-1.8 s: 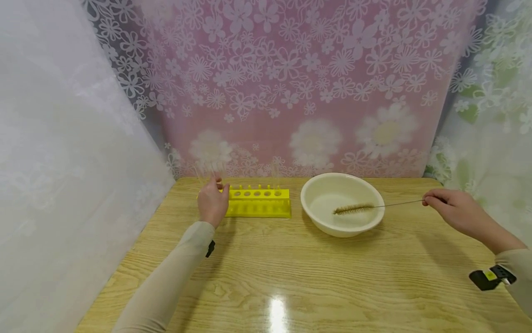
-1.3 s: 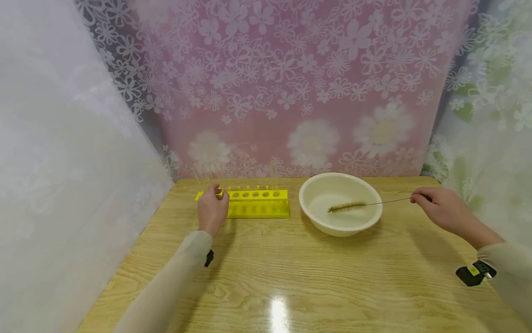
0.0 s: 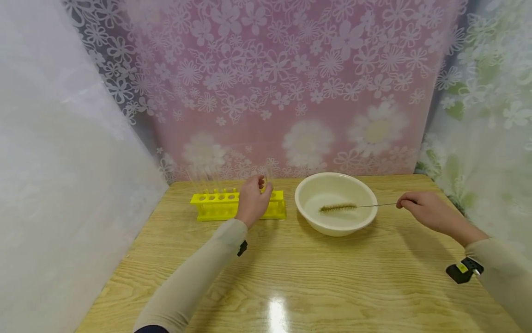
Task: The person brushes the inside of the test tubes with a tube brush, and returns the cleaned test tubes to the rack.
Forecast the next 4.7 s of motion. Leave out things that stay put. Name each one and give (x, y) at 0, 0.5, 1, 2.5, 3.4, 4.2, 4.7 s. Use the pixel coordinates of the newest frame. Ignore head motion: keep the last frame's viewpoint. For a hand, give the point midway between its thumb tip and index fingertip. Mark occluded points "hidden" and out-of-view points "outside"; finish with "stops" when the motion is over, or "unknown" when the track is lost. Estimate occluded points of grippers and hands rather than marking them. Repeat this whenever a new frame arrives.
wire-handled tube brush: (361, 206) (358, 202) (360, 200) (362, 197) (365, 190) (362, 194) (349, 200)
clear glass test tube: (273, 189) (272, 189) (272, 186) (274, 172) (283, 196) (287, 200) (291, 204)
left hand: (275, 180) (277, 179) (279, 180) (288, 169) (295, 197) (301, 203) (307, 206)
right hand: (401, 202) (403, 200) (406, 199) (409, 194) (411, 184) (407, 188) (393, 191)

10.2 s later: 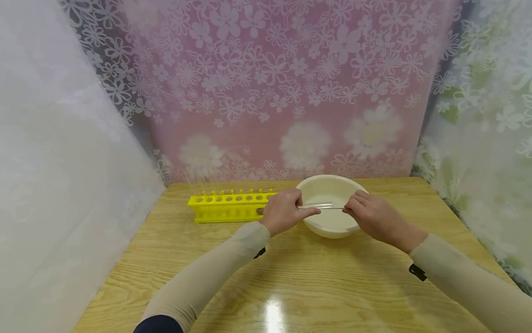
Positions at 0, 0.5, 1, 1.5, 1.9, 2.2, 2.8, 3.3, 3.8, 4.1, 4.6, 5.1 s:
wire-handled tube brush: (303, 208) (303, 209) (301, 209) (303, 208) (301, 208) (301, 209) (301, 208) (298, 211) (304, 212) (322, 208) (341, 206) (340, 205)
left hand: (314, 211) (314, 213) (313, 212) (314, 213) (313, 211) (314, 213) (313, 213) (310, 214) (310, 216) (306, 214) stops
right hand: (350, 211) (349, 207) (348, 213) (351, 208) (347, 213) (349, 214) (345, 210) (343, 216) (349, 216) (364, 213) (387, 208) (386, 205)

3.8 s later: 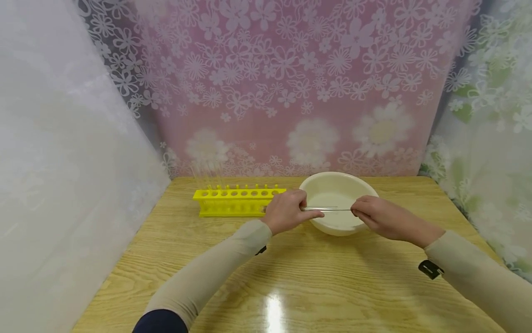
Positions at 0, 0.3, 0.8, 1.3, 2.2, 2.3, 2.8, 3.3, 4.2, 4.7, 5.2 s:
wire-handled tube brush: (310, 209) (329, 206) (348, 205) (348, 203) (303, 206) (310, 206) (349, 200) (355, 200) (303, 205) (343, 200) (344, 198)
clear glass test tube: (299, 208) (292, 207) (291, 206) (290, 205) (295, 207) (294, 207) (287, 204) (283, 203) (295, 205) (283, 204) (282, 203)
left hand: (317, 213) (312, 211) (310, 211) (308, 210) (313, 211) (309, 210) (303, 209) (300, 208) (314, 210) (299, 209) (299, 208)
right hand: (357, 214) (373, 212) (396, 208) (395, 205) (350, 208) (358, 208) (398, 202) (404, 201) (351, 208) (387, 202) (388, 199)

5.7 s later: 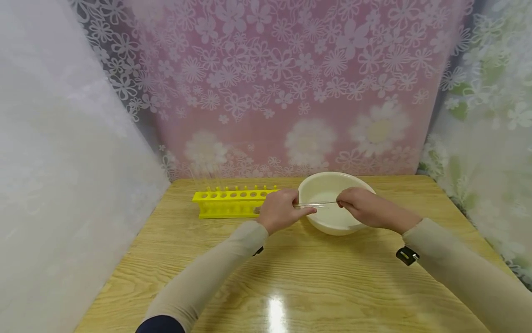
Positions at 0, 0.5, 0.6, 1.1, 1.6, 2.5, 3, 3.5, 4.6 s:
wire-handled tube brush: (299, 205) (303, 205) (306, 205) (351, 198) (391, 194) (392, 203) (390, 203) (390, 204) (379, 203)
clear glass test tube: (292, 206) (293, 206) (296, 206) (287, 200) (282, 196) (286, 192) (288, 189) (290, 188) (266, 171)
left hand: (309, 210) (312, 210) (312, 210) (303, 206) (296, 202) (304, 195) (307, 194) (308, 194) (279, 165)
right hand: (345, 204) (348, 207) (354, 207) (399, 196) (443, 194) (442, 198) (441, 198) (439, 198) (426, 195)

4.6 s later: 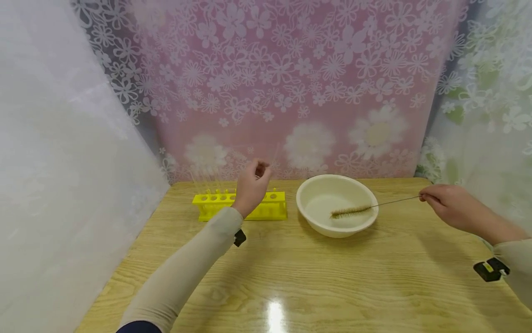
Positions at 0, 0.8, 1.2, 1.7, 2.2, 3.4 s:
wire-handled tube brush: (377, 205) (373, 205) (372, 205) (372, 208) (371, 207) (358, 198)
clear glass test tube: (266, 173) (229, 170) (226, 174) (229, 184) stops
left hand: (278, 168) (241, 162) (238, 169) (240, 181) (238, 185) (245, 200)
right hand: (423, 197) (417, 196) (416, 196) (416, 197) (413, 196) (397, 189)

